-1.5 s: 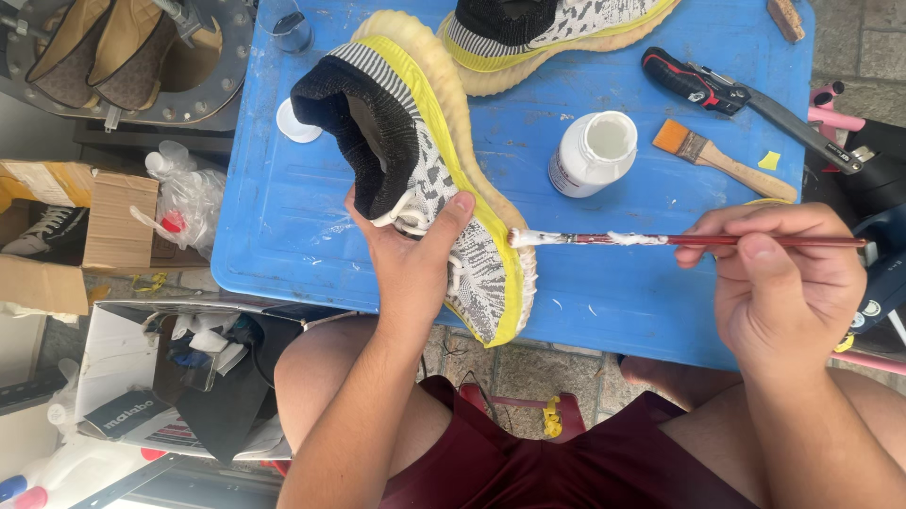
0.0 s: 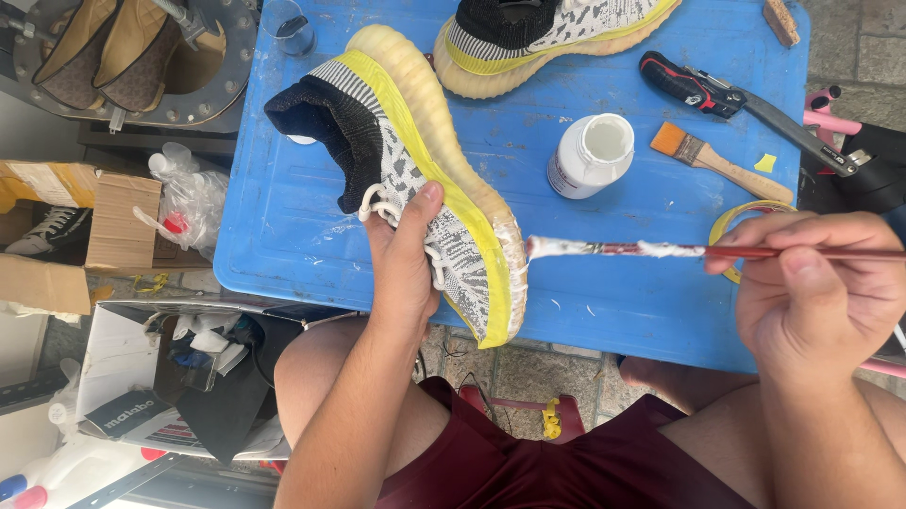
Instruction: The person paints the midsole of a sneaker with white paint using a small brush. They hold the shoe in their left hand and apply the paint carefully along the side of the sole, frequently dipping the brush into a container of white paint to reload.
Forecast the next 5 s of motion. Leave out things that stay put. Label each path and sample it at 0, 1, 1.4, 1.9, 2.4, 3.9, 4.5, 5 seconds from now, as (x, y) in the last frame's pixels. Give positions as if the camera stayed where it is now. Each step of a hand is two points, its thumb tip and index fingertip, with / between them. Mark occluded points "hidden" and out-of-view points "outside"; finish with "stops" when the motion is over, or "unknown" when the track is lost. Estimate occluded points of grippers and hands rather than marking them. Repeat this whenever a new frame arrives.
black and white knit sneaker with yellow tape: (422, 187) (411, 184) (443, 182) (450, 185) (447, 186) (437, 185) (438, 184) (445, 189)
thin red-handled paintbrush: (722, 252) (714, 268) (714, 258) (714, 259) (713, 256) (699, 283) (703, 271) (712, 252)
left hand: (431, 191)/(415, 166) (416, 186)/(406, 166) (472, 214)/(398, 165) (483, 219)/(405, 162) (477, 220)/(407, 165) (470, 213)/(398, 165) (466, 220)/(405, 167) (470, 230)/(421, 172)
right hand: (795, 248)/(777, 259) (784, 266)/(769, 271) (784, 261)/(773, 262) (766, 260)/(762, 262) (769, 259)/(764, 254) (748, 288)/(745, 277) (760, 275)/(757, 266) (769, 246)/(761, 251)

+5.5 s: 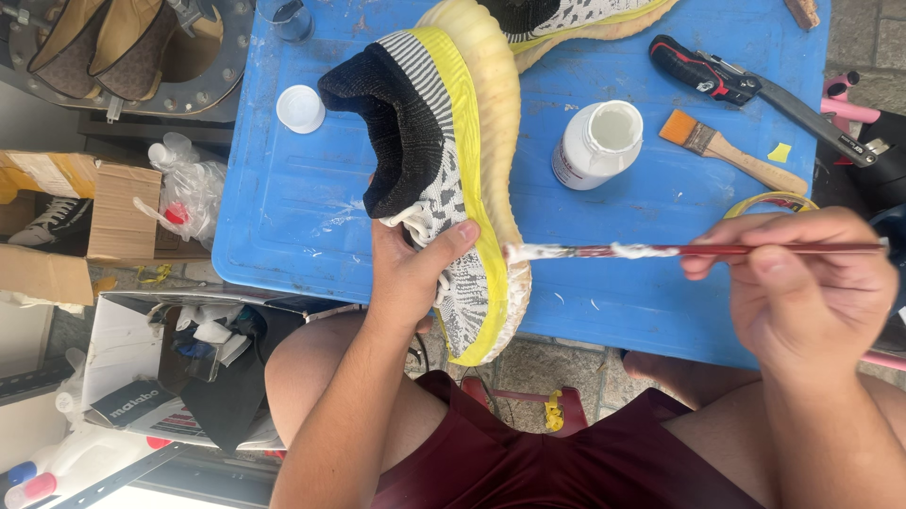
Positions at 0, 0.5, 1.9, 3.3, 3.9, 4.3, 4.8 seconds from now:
black and white knit sneaker with yellow tape: (450, 184) (455, 188) (437, 214) (428, 189) (460, 198) stops
thin red-handled paintbrush: (697, 250) (713, 237) (754, 138) (782, 130) (686, 256) (686, 263) (696, 274)
left hand: (472, 228)/(438, 171) (473, 236)/(433, 169) (454, 236)/(401, 163) (433, 201)/(392, 151) (476, 221)/(415, 165) stops
right hand: (770, 249)/(760, 243) (775, 237)/(763, 238) (857, 157)/(845, 159) (863, 177)/(842, 183) (754, 249)/(739, 246) (750, 259)/(737, 257) (754, 268)/(742, 260)

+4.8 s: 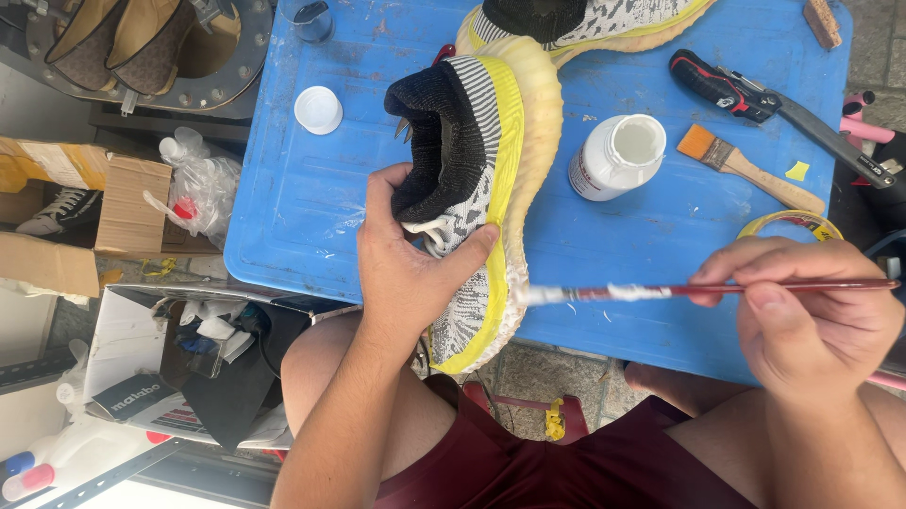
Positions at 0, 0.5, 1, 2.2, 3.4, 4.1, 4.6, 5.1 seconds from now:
black and white knit sneaker with yellow tape: (476, 202) (477, 205) (483, 219) (479, 231) (453, 239) (457, 248) (458, 259) (426, 246)
thin red-handled paintbrush: (708, 290) (710, 288) (721, 271) (732, 279) (715, 130) (805, 149) (787, 178) (692, 242)
left hand: (491, 227)/(426, 172) (489, 230)/(432, 173) (487, 241)/(445, 182) (487, 238)/(452, 192) (458, 231)/(425, 197) (477, 257)/(434, 209) (490, 210)/(469, 196) (432, 166)/(423, 182)
right hand: (767, 287)/(755, 277) (767, 291)/(758, 275) (783, 274)/(766, 268) (777, 291)/(777, 272) (719, 121)/(734, 120) (900, 170)/(872, 179) (890, 199)/(863, 202) (770, 252)/(755, 248)

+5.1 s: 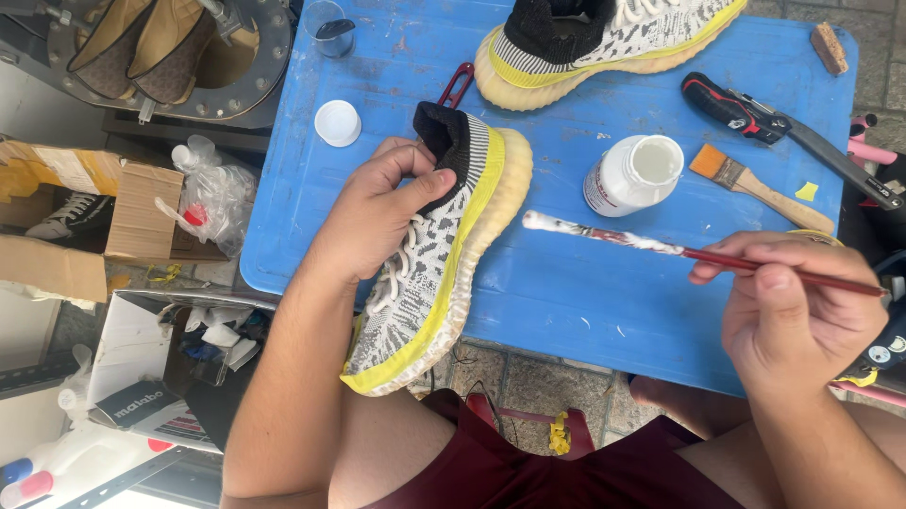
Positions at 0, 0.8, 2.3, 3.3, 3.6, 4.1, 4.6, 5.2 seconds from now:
black and white knit sneaker with yellow tape: (439, 254) (443, 258) (453, 267) (442, 269) (448, 277) (451, 287) stops
thin red-handled paintbrush: (702, 256) (627, 256) (767, 173) (821, 150) (745, 223) (674, 268) (673, 273) (711, 287)
left hand: (448, 176)/(438, 192) (442, 171)/(431, 189) (464, 189)/(452, 196) (449, 181)/(456, 185) (457, 194)/(467, 205) (464, 202)/(467, 218) stops
right hand: (779, 267)/(765, 263) (668, 256)/(655, 243) (855, 190)/(837, 197) outside (884, 248)/(845, 248) (728, 281)/(717, 270) (726, 283)/(723, 266) (736, 287)/(746, 277)

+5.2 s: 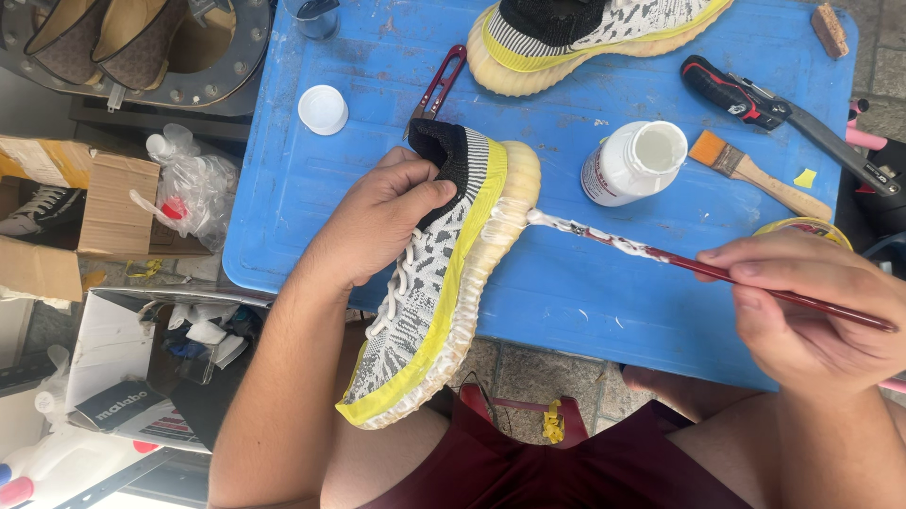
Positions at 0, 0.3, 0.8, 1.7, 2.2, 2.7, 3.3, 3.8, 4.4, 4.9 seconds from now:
black and white knit sneaker with yellow tape: (436, 274) (435, 274) (434, 276) (432, 263) (403, 242) (429, 234) (399, 241) (404, 240) (410, 238) (405, 230)
thin red-handled paintbrush: (708, 270) (663, 278) (699, 279) (779, 178) (797, 150) (704, 131) (827, 162) (809, 170) (677, 314) (641, 327)
left hand: (449, 184)/(453, 202) (448, 185)/(453, 200) (447, 188)/(449, 204) (443, 178)/(441, 185) (442, 212)/(437, 196) (467, 218)/(455, 196) (468, 199)/(459, 189) (486, 194)/(475, 187) (497, 186)/(483, 184) (495, 181)/(477, 180)
right hand: (733, 270)/(743, 260) (703, 280)/(717, 266) (721, 278)/(734, 270) (884, 222)/(859, 223) (857, 169)/(840, 178) (696, 124)/(718, 126) (887, 165)/(887, 175) (897, 191)/(876, 201) (698, 328)/(717, 305) (647, 355)/(674, 330)

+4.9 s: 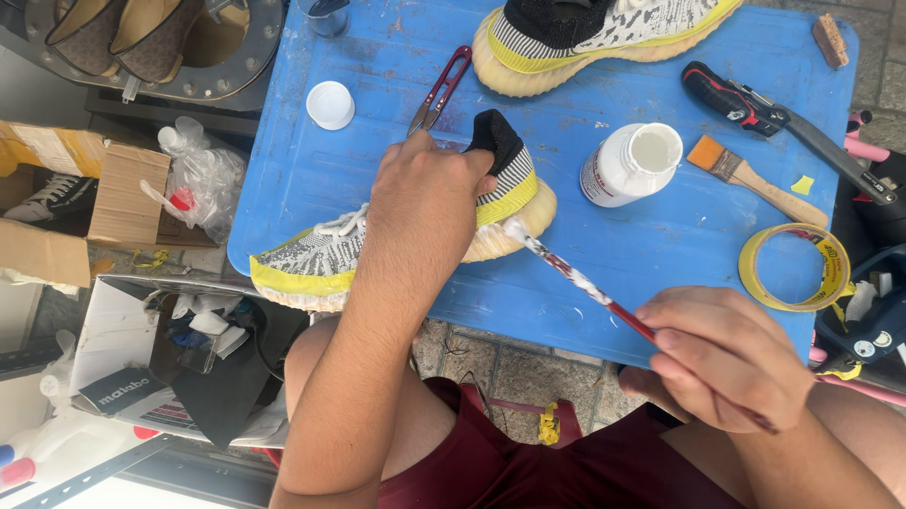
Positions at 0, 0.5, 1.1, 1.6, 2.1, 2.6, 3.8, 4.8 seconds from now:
black and white knit sneaker with yellow tape: (411, 226) (409, 224) (411, 222) (411, 222) (410, 221) (409, 221) (409, 217) (420, 260)
thin red-handled paintbrush: (640, 327) (640, 334) (653, 329) (670, 336) (708, 264) (693, 229) (708, 256) (783, 167)
left hand: (501, 180)/(483, 179) (500, 181)/(483, 178) (499, 177)/(484, 173) (495, 176)/(483, 170) (494, 178)/(483, 170) (495, 177)/(485, 170) (490, 170)/(478, 167) (494, 250)/(491, 243)
right hand: (646, 354)/(673, 330) (641, 358)/(662, 333) (668, 355)/(677, 331) (688, 350)/(700, 328) (757, 280)/(763, 261) (772, 231)/(757, 258) (773, 247)/(763, 264) (855, 189)/(849, 209)

